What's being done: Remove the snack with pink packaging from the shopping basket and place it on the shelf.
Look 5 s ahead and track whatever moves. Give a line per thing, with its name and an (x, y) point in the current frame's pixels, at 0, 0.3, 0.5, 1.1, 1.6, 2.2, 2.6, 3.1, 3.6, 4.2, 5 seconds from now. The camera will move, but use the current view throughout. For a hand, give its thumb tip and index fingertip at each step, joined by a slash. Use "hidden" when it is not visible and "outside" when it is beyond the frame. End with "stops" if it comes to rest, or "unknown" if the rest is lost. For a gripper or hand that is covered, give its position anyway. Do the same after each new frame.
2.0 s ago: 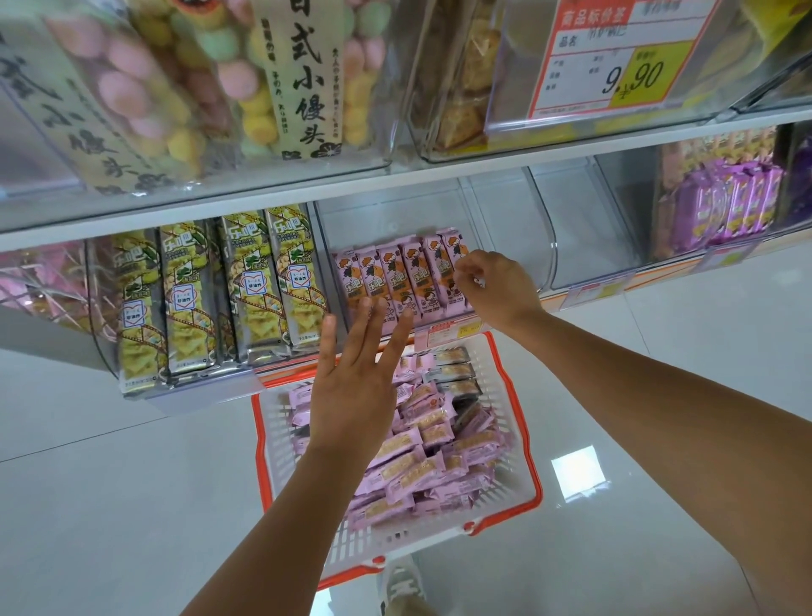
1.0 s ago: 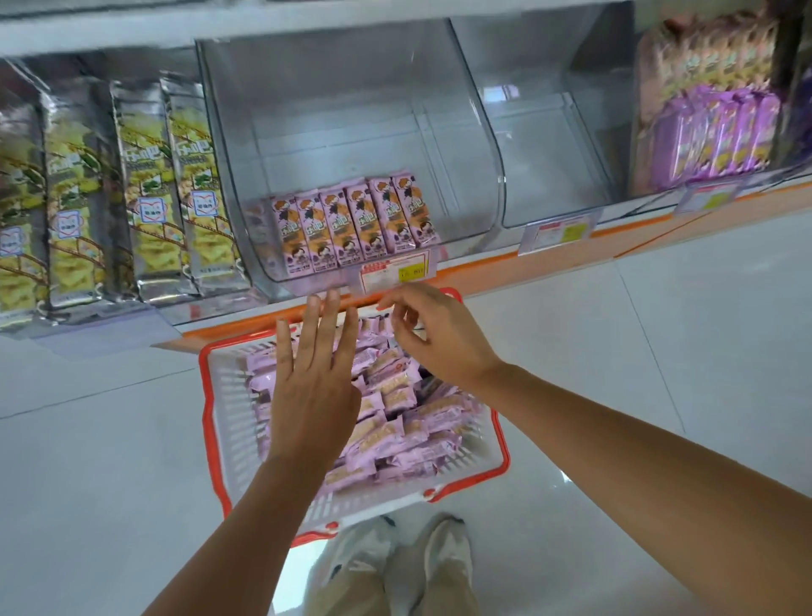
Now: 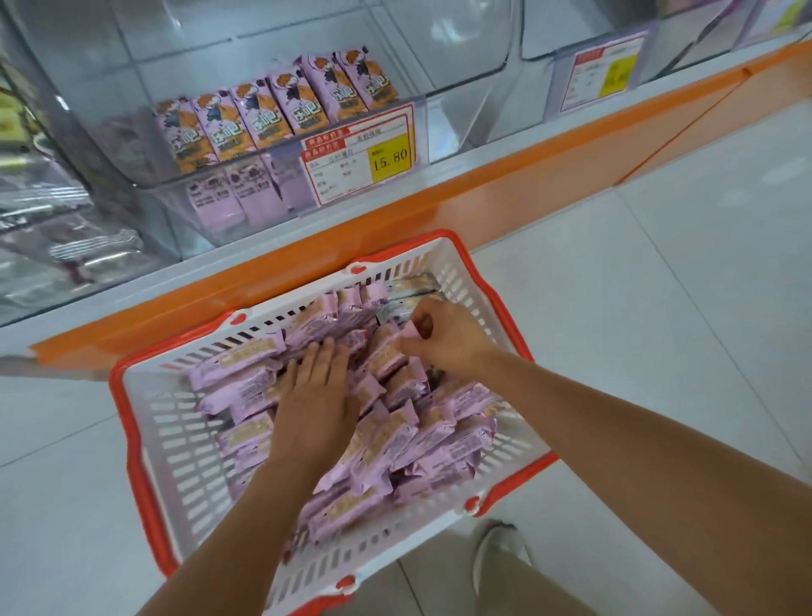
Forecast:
pink snack packet: (387, 353) (389, 312) (378, 304) (397, 280) outside (388, 64) (386, 61) (396, 63) stops
left hand: (360, 378)/(341, 334) (397, 332)/(390, 296) (381, 297)/(377, 287) (342, 273)/(334, 276) (290, 212)/(272, 114) (285, 210)/(275, 105) (282, 208)/(274, 109) (286, 209)/(273, 105) (288, 209)/(274, 101) (277, 328)/(272, 269) (283, 365)/(256, 312)
right hand: (397, 341)/(417, 338) (389, 304)/(415, 299) (376, 293)/(381, 271) (425, 318)/(416, 272) (405, 25)/outside (388, 66)/(404, 39) (408, 48)/(420, 63) outside/(380, 24) (358, 13)/(324, 13) (318, 200)/(313, 209) (367, 313)/(375, 275)

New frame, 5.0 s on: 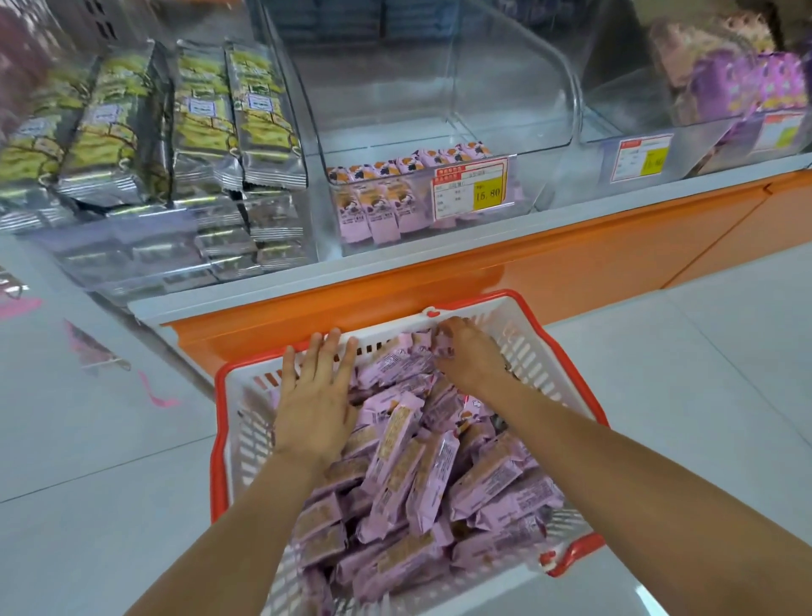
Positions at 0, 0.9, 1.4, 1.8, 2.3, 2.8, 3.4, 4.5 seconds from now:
pink snack packet: (431, 345) (423, 320) (389, 242) (386, 93) (336, 117) (342, 150) (349, 162) hidden
left hand: (358, 389)/(350, 329) (415, 321)/(418, 310) (369, 250)/(382, 261) (299, 201)/(298, 131) (291, 194)/(292, 127) (287, 204)/(289, 127) (292, 213)/(289, 126) (353, 385)/(349, 327)
right hand: (436, 355)/(444, 324) (425, 277)/(438, 261) (416, 293)/(427, 240) (408, 121)/(416, 93) (335, 115)/(345, 113) (320, 138)/(317, 137) (343, 118)/(325, 116) (431, 356)/(432, 339)

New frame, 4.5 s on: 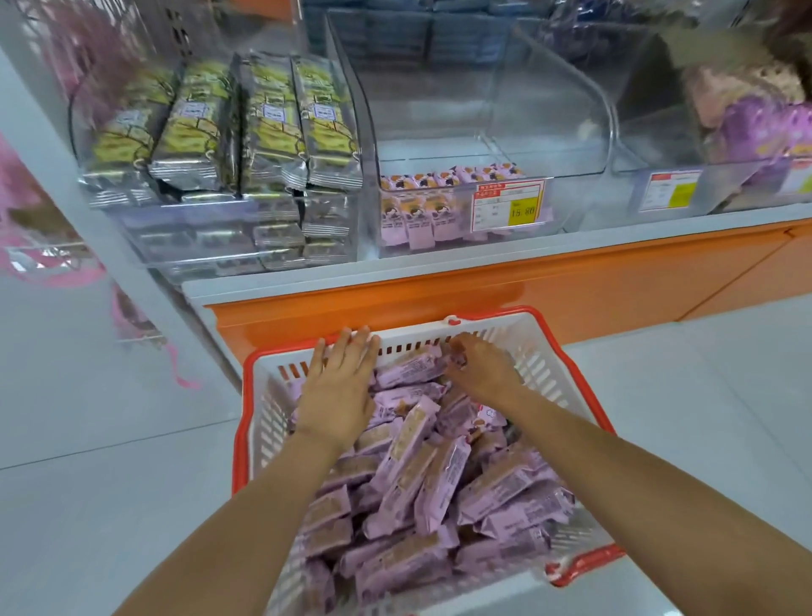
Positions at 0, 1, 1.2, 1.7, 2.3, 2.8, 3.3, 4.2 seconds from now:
pink snack packet: (414, 367) (452, 284) (451, 234) (461, 117) (390, 137) (388, 152) stops
left hand: (372, 383)/(374, 327) (442, 282)/(449, 275) (440, 240)/(450, 241) (362, 189)/(356, 134) (349, 199)/(348, 124) (347, 199)/(349, 128) (375, 222)/(367, 154) (373, 380)/(374, 326)
right hand: (448, 363)/(450, 347) (461, 274)/(480, 225) (464, 284)/(481, 232) (470, 127)/(482, 112) (384, 139)/(399, 142) (393, 150)/(386, 152) (411, 98)/(394, 92) (429, 390)/(425, 378)

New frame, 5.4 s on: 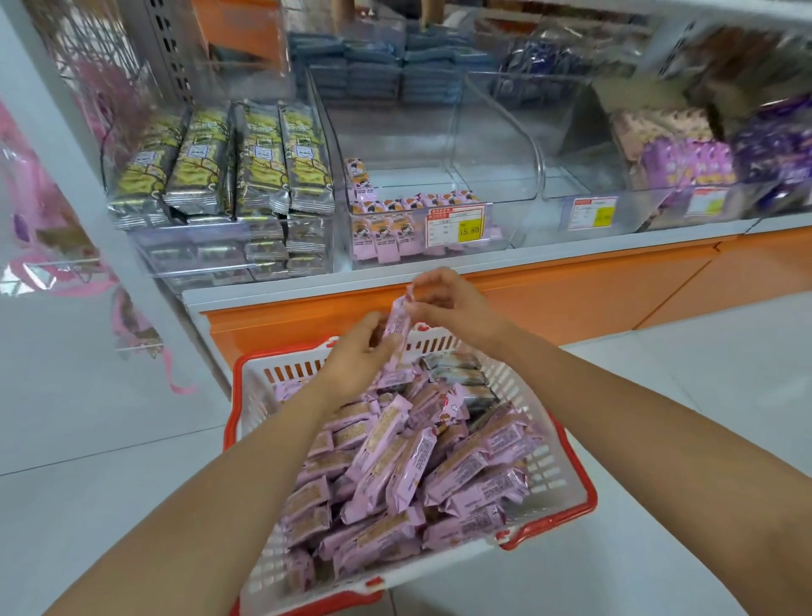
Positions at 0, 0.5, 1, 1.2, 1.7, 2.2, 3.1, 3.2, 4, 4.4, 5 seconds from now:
pink snack packet: (396, 330) (406, 253) (398, 153) (387, 165) (378, 176) stops
pink snack packet: (379, 437) (379, 437) (379, 437) (379, 437) (379, 437) (379, 437) (381, 435) (381, 436) (397, 305) (416, 192) (403, 164)
left hand: (400, 332)/(399, 325) (377, 262)/(390, 265) (342, 235)/(339, 179) (341, 233)/(340, 176) (335, 233)/(338, 174) (350, 255)/(344, 216) (354, 381)/(351, 331) (353, 382)/(351, 332) (391, 297)/(395, 290) (350, 227)/(357, 207) (345, 225)/(340, 167)
right hand: (405, 311)/(412, 290) (428, 286)/(438, 258) (401, 154)/(414, 155) (386, 158)/(397, 158) (375, 175)/(380, 179) (379, 155)/(371, 152) (402, 418)/(387, 399) (403, 421)/(387, 401) (410, 330)/(418, 295) (434, 222)/(441, 198) (402, 162)/(408, 164)

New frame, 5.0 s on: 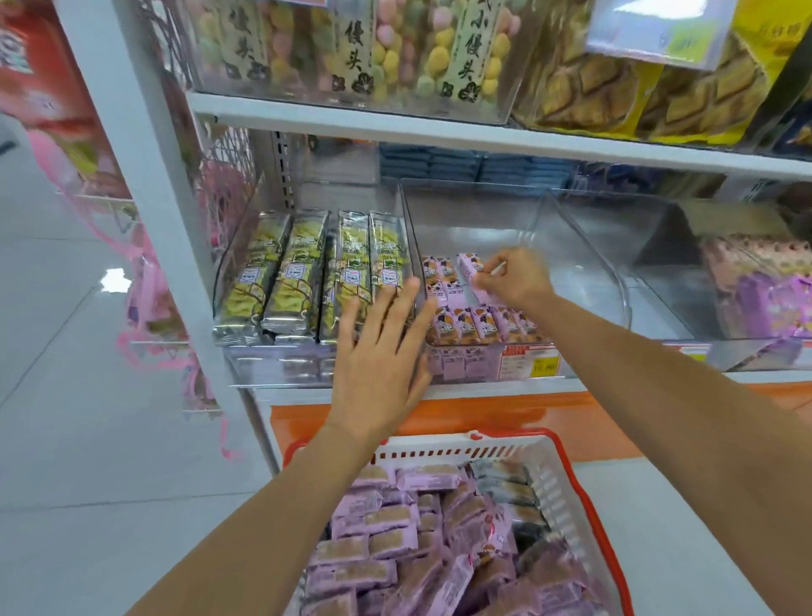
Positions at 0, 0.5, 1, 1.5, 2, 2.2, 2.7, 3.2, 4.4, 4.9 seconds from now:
pink snack packet: hidden hidden (493, 531) (493, 531) (493, 531) (470, 531) (491, 464) (521, 355) (488, 282) (488, 283)
left hand: (418, 351)/(422, 295) (413, 347)/(421, 293) (422, 354)/(422, 294) (422, 454)/(433, 419) (412, 497)/(422, 440) (414, 495)/(420, 442) (474, 461)/(483, 459) (507, 341)/(511, 346) (429, 364)/(440, 326) (443, 403)/(463, 359)
right hand: (476, 275)/(483, 279) (469, 273)/(466, 274) (463, 272)/(461, 266) (485, 340)/(478, 341) (478, 507)/(478, 497) (478, 543)/(481, 518) (501, 466)/(500, 440) (536, 398)/(546, 362) (483, 279)/(486, 284) (493, 283)/(486, 290)

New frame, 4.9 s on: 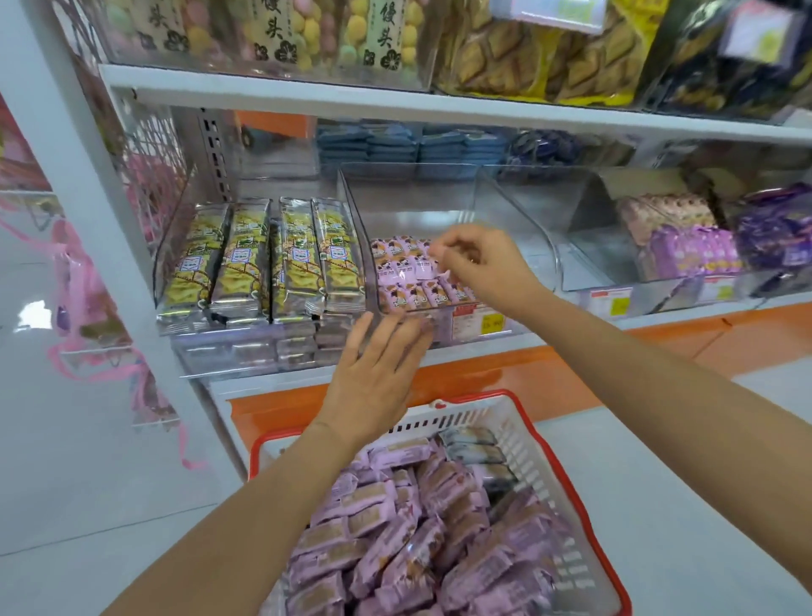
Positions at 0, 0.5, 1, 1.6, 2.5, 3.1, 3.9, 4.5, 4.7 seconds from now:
pink snack packet: (448, 488) (448, 488) (447, 486) (466, 355) (455, 242) (456, 255) stops
left hand: (404, 369)/(418, 325) (401, 450)/(408, 399) (394, 455)/(401, 411) (461, 367)/(465, 369) (397, 318)/(389, 296) (396, 319)/(385, 303) (392, 472)/(394, 412) (391, 464)/(396, 409) (395, 457)/(399, 406)
right hand: (438, 249)/(432, 256) (464, 444)/(467, 437) (463, 469)/(466, 459) (493, 343)/(508, 317) (467, 242)/(465, 243) (458, 249)/(452, 246) (460, 435)/(456, 430) (457, 481)/(452, 459) (460, 479)/(449, 458)

